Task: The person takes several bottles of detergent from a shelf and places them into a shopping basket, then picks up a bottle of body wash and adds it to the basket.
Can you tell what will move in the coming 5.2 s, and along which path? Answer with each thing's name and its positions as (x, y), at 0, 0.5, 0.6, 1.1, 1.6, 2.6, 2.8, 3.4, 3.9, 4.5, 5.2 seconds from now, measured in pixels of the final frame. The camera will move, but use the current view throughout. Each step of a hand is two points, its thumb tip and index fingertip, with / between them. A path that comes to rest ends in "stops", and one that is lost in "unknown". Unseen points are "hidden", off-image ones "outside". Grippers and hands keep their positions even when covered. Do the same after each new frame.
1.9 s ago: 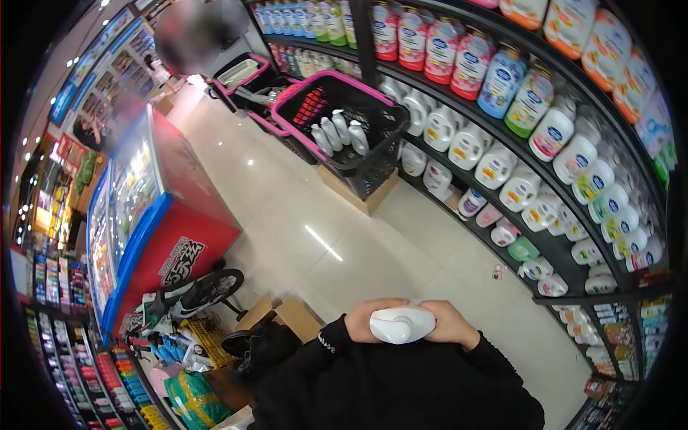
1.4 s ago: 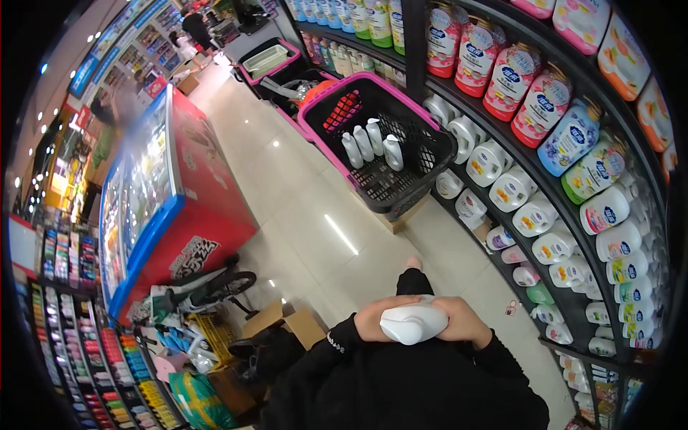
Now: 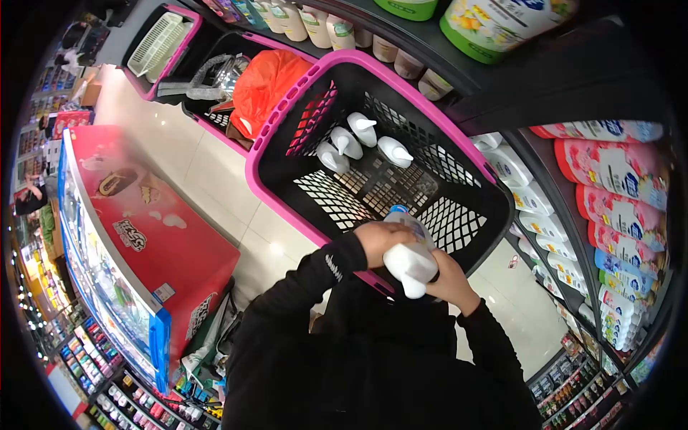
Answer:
white pump bottle: (410, 256) (396, 199) (393, 193) (380, 172) (380, 170) (389, 178) stops
left hand: (402, 256)/(413, 239) (388, 197)/(394, 190) (383, 192)/(388, 186) (375, 168)/(376, 164) (370, 174)/(367, 160) (382, 250)/(384, 240) (393, 289)/(395, 272) (362, 334)/(374, 322) (417, 388)/(427, 381) (435, 410)/(441, 405) (492, 377)/(496, 371)
right hand: (419, 284)/(427, 257) (402, 225)/(411, 208) (399, 219)/(406, 201) (385, 197)/(394, 182) (389, 188)/(397, 177) (405, 281)/(402, 271) (415, 316)/(414, 306) (364, 384)/(372, 369) (404, 411)/(416, 406) (421, 427)/(430, 423) (488, 410)/(495, 405)

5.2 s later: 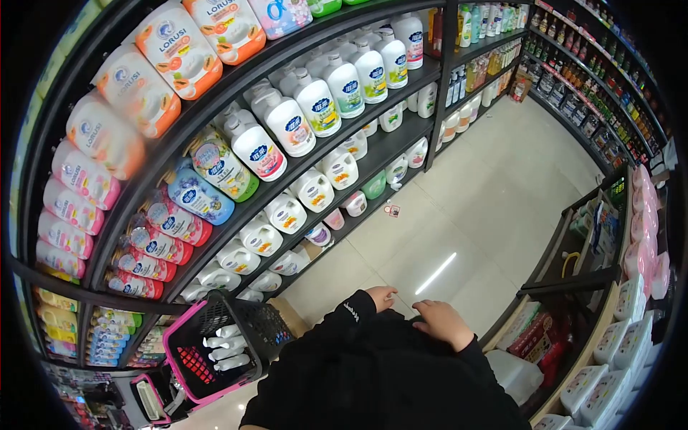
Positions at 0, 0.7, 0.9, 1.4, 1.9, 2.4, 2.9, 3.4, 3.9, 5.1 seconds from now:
white pump bottle: (340, 169) (340, 169) (340, 169) (340, 169) (340, 169) (344, 169) (348, 168) (353, 168) (354, 179) (455, 201)
left hand: (393, 303)/(396, 292) (413, 235)/(411, 229) (415, 221)/(413, 216) (377, 203)/(370, 200) (340, 180)/(328, 179) (338, 171)/(339, 176) (343, 177)/(340, 179) (355, 174)/(340, 173) (356, 189)/(342, 181) unknown
right hand: (416, 324)/(417, 309) (445, 231)/(441, 220) (453, 213)/(446, 203) (410, 187)/(406, 180) (370, 174)/(365, 170) (360, 163)/(360, 160) (355, 167)/(352, 166) (362, 166)/(355, 163) (364, 178)/(356, 175) (469, 199)/(462, 192)

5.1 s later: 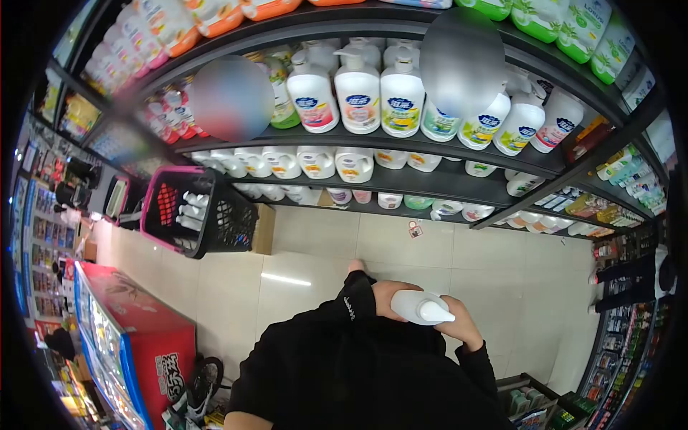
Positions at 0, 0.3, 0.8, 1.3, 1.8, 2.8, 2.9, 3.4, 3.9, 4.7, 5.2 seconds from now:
white pump bottle: (419, 307) (383, 320) (250, 320) (194, 312) (160, 255) (174, 220) (179, 222) (194, 225) (210, 235) (207, 229) (207, 229)
right hand: (430, 320)/(434, 309) (400, 332)/(402, 320) (260, 323)/(260, 314) (195, 309)/(196, 304) (164, 251)/(164, 247) (173, 225)/(179, 218) (176, 225)/(181, 218) (192, 231)/(195, 224) (212, 242)/(218, 237) (214, 240)/(216, 239) (184, 235)/(186, 235)

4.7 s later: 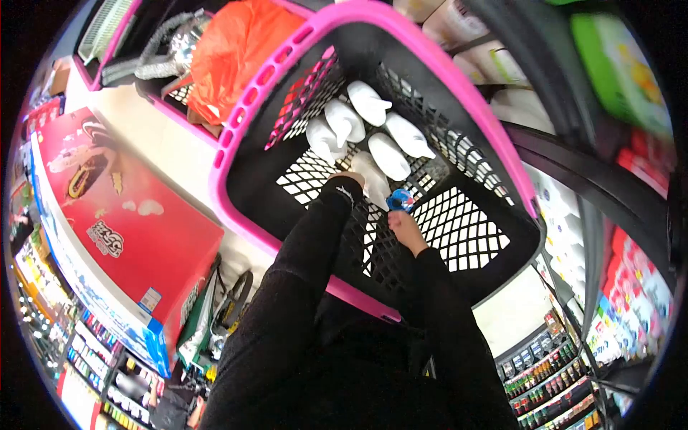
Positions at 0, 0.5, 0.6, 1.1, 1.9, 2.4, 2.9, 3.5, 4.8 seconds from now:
left hand: (353, 190)/(352, 185) (371, 248)/(368, 234) (370, 277)/(372, 258) (416, 373)/(428, 358) (434, 396)/(443, 387) (478, 367)/(484, 358) (513, 351)/(517, 341) (551, 318)/(559, 304) (574, 291)/(580, 277)
right hand: (391, 221)/(390, 213) (386, 261)/(384, 255) (387, 269)/(385, 261) (420, 384)/(426, 374) (430, 404)/(438, 398) (477, 390)/(482, 383) (510, 372)/(515, 366) (553, 347)/(557, 341) (570, 279)/(573, 271)

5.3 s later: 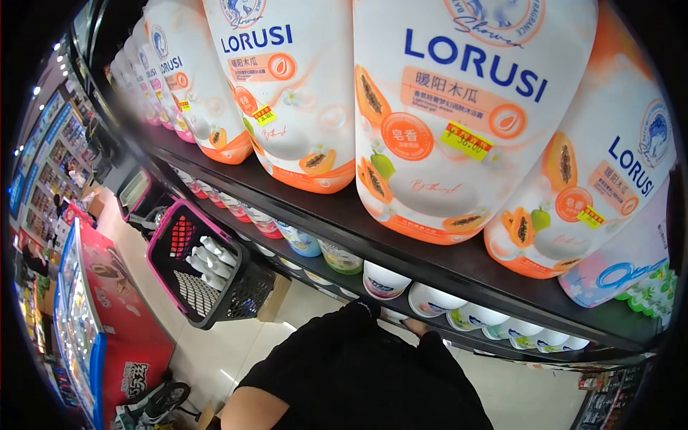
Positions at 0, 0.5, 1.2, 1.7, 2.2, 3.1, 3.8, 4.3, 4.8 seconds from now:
white pump bottle: hidden (382, 344) (323, 370) (222, 367) (167, 339) (180, 276) (224, 282) (240, 274) (248, 272)
left hand: (387, 321)/(391, 305) (377, 350)/(374, 338) (316, 374)/(322, 362) (222, 378)/(221, 359) (169, 345)/(163, 327) (179, 280)/(180, 268) (220, 285)/(226, 278) (237, 271)/(240, 270) (244, 268)/(249, 266)
right hand: (399, 319)/(403, 312) (384, 353)/(390, 346) (335, 378)/(339, 371) (235, 377)/(237, 366) (179, 348)/(178, 338) (184, 291)/(191, 280) (228, 295)/(236, 287) (249, 287)/(252, 278) (255, 284)/(262, 278)

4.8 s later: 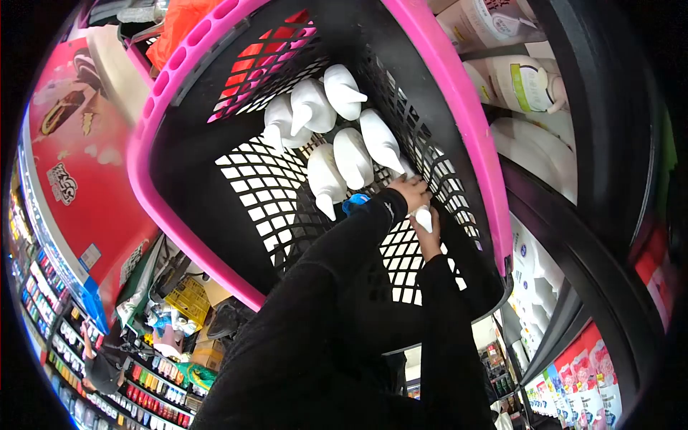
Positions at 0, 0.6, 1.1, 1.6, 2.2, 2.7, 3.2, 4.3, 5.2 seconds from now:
white pump bottle: (522, 328) (522, 328) (522, 328) (522, 328) (522, 328) (522, 328) (522, 328) hidden (498, 343)
left hand: (421, 203)/(428, 195) (364, 238)/(368, 226) (347, 312)/(360, 297) (376, 396)/(387, 391) (387, 403)/(395, 398) (425, 376)/(433, 372) (474, 359)/(481, 352) (513, 335)/(527, 321) (482, 341)/(499, 317)
right hand: (412, 216)/(425, 206) (371, 252)/(376, 248) (332, 365)/(338, 353) (356, 419)/(366, 412) (371, 420)/(378, 416) (412, 409)/(419, 403) (465, 388)/(473, 382) (519, 314)/(527, 306) (495, 351)/(502, 346)

